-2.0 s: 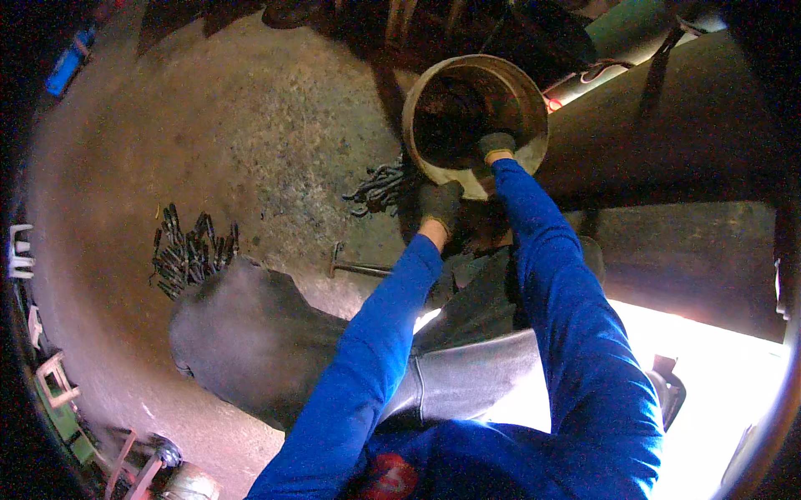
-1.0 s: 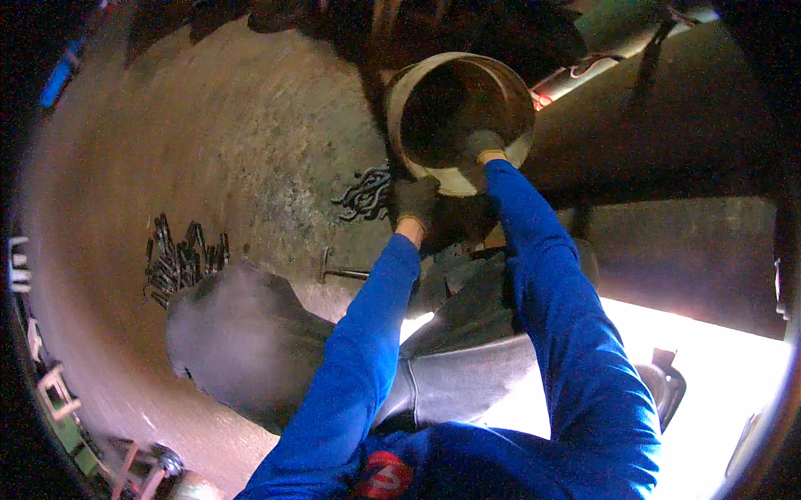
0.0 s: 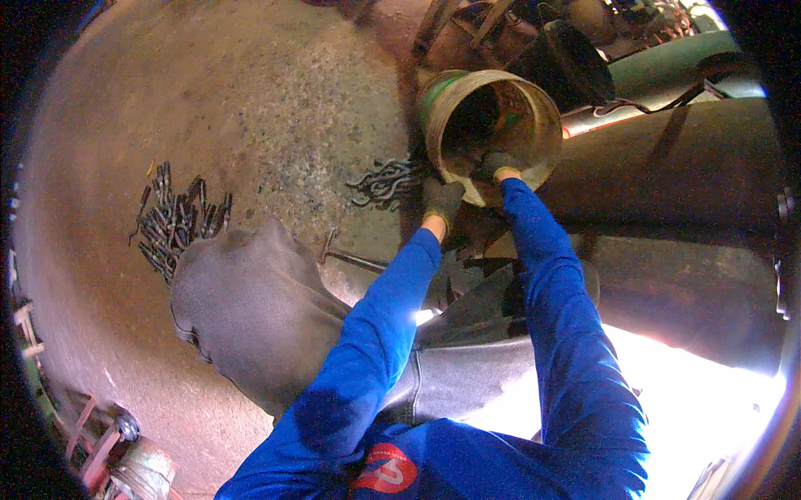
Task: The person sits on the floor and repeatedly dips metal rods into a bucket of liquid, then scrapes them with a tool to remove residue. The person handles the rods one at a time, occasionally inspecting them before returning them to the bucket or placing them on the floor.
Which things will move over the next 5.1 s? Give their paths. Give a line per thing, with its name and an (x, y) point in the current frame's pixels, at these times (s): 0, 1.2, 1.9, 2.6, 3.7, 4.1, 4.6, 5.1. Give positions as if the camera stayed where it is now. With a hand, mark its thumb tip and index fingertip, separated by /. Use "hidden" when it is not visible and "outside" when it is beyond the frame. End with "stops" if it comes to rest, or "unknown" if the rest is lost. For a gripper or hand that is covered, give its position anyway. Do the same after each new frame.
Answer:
green plastic bucket: (489, 135) (498, 146) (491, 138) (508, 153) (501, 150) stops
left hand: (459, 193)/(441, 184) (469, 194)/(452, 193) (462, 190)/(443, 184) (478, 197)/(461, 196) (470, 198)/(454, 193) (464, 194)/(449, 190) stops
right hand: (481, 171)/(487, 165) (482, 175)/(482, 172) (478, 164)/(483, 166) (496, 181)/(500, 182) (482, 180)/(487, 180) (480, 179)/(485, 181) (472, 177)/(478, 180) (470, 179)/(474, 182)

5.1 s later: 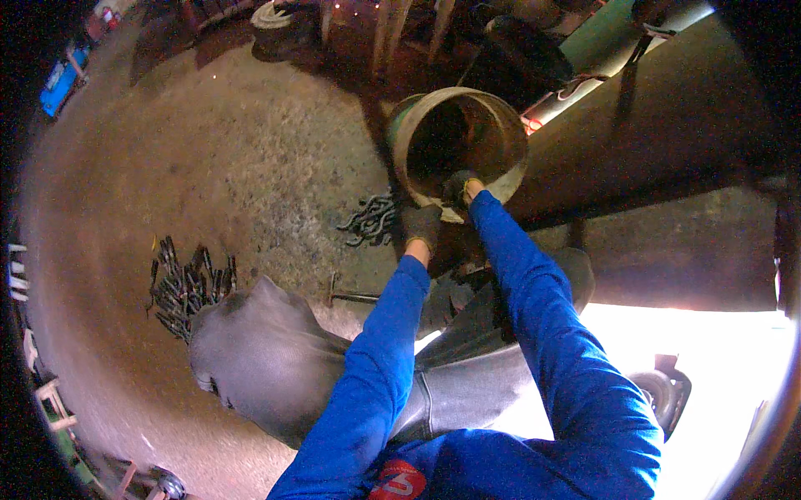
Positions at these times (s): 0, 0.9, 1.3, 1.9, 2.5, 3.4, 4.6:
green plastic bucket: (458, 152) (452, 105) (449, 113) stops
bent metal rod with sleeve: hidden (491, 91) (467, 106) (285, 146) (252, 166) (254, 165) (262, 174)
left hand: (437, 202)/(427, 202) (429, 117)/(415, 125) (398, 158)/(394, 140) (271, 240)/(279, 219) (255, 244)/(271, 232) (257, 245)/(273, 231) (257, 260)/(270, 243)
right hand: (444, 186)/(450, 188) (502, 113)/(506, 112) (456, 101)/(445, 107) (284, 225)/(263, 248) (267, 245)/(253, 266) (274, 249)/(250, 260) (270, 254)/(260, 277)

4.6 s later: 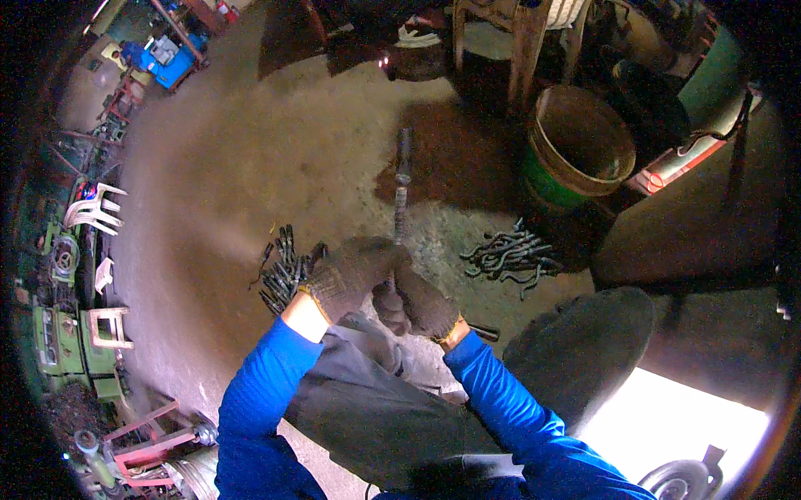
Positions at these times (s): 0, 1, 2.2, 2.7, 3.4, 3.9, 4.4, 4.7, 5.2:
metal chipping hammer: (478, 331) (460, 321) (448, 265) (443, 258) (430, 256) (431, 268) (422, 251) (432, 249) (419, 254)
bent metal rod with sleeve: (402, 196) (359, 172) (403, 256) (403, 257) (405, 257) (412, 260) (397, 255) (405, 255) (394, 253)
left hand: (384, 273)/(398, 260) (338, 191)/(323, 189) (394, 257)/(381, 253) (391, 258)/(382, 254) (393, 261)/(386, 256) (395, 260)/(388, 255) (403, 277)/(402, 265) (391, 273)/(391, 260) (394, 274)/(392, 258)
right hand: (396, 270)/(381, 288) (472, 327)/(476, 322) (446, 289)/(463, 278) (434, 281)/(448, 272) (424, 285)/(435, 277) (426, 284)/(436, 280) (426, 278)/(438, 270) (428, 278)/(438, 270) (424, 283)/(432, 271)

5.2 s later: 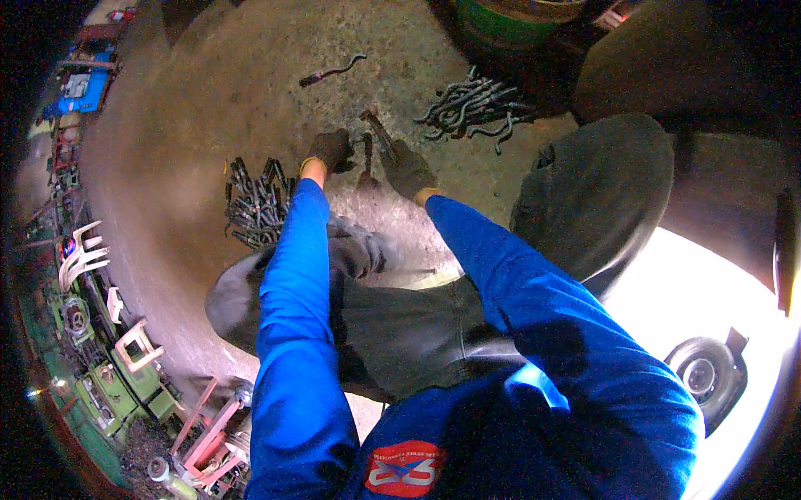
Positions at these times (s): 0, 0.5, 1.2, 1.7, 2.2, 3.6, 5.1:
metal chipping hammer: (380, 132) (384, 131) (365, 125) (387, 133) (379, 123) (424, 161) (429, 172)
bent metal rod with sleeve: (333, 71) (333, 71) (333, 71) (333, 71) (333, 71) (333, 71) outside
left hand: (363, 161)/(356, 146) (356, 160)/(354, 150) (347, 143)/(345, 137) (349, 147)/(338, 142) (348, 162)/(332, 146) (415, 115)/(407, 115) (471, 4)/outside
right hand: (389, 159)/(397, 146) (383, 157)/(389, 139) (373, 150)/(382, 145) (381, 153)/(391, 147) (373, 152)/(383, 142) (414, 175)/(419, 165) outside

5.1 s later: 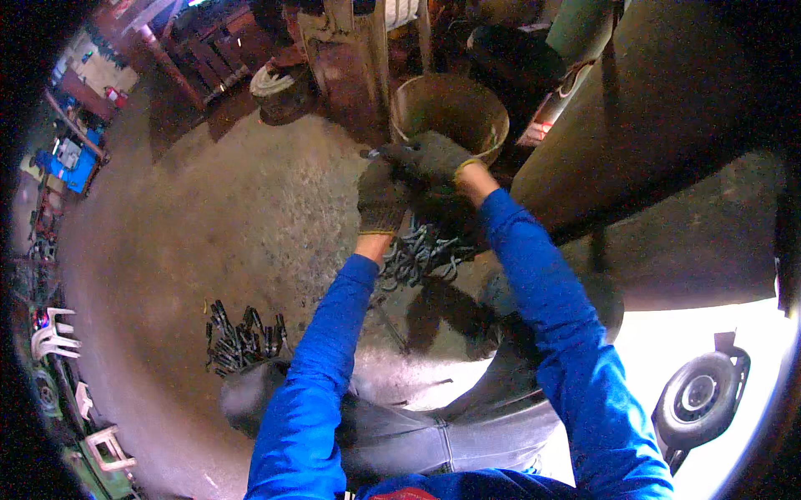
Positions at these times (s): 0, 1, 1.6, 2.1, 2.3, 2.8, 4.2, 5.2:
green plastic bucket: (449, 125) (462, 144) (461, 182) (454, 180) (459, 179) (453, 180) (453, 180) (423, 131)
bent metal rod with sleeve: (382, 154) (487, 144) hidden hidden hidden hidden hidden (426, 135)
left hand: (404, 171)/(404, 157) (442, 187)/(433, 190) (441, 241)/(424, 235) (441, 236)/(427, 231) (445, 235)/(428, 231) (445, 235)/(431, 234) (446, 233)/(429, 231) (423, 140)/(415, 150)
right hand: (390, 155)/(405, 160) (494, 159)/(497, 161) (461, 192)/(466, 191) (471, 197)/(474, 197) (475, 198)/(477, 194) (474, 197)/(479, 197) (465, 205)/(473, 197) (474, 138)/(459, 152)

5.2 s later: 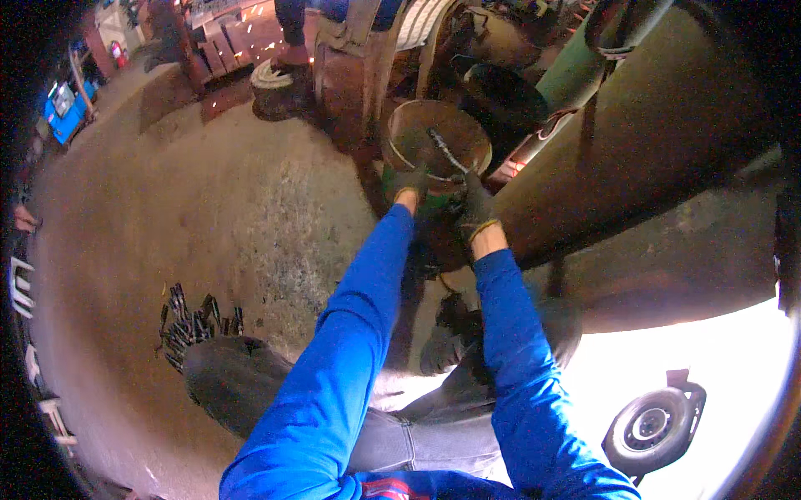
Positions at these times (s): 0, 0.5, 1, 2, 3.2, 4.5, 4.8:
green plastic bucket: (436, 154) (463, 187) stops
metal chipping hammer: hidden hidden (362, 308) (360, 316) (336, 296) (340, 287) (337, 286)
bent metal rod with sleeve: (447, 152) (388, 201) (322, 286) (311, 293) (317, 294) (316, 295) (309, 293)
left hand: (430, 164)/(420, 172) (368, 236)/(372, 237) (319, 316)/(310, 311) (308, 294)/(301, 291) (308, 293)/(301, 289) (306, 296)/(300, 291) (302, 294)/(294, 289)
right hand: (480, 168)/(464, 178) (381, 246)/(372, 243) (334, 318)/(342, 326) (351, 333)/(354, 332) (336, 318)/(340, 314) stops

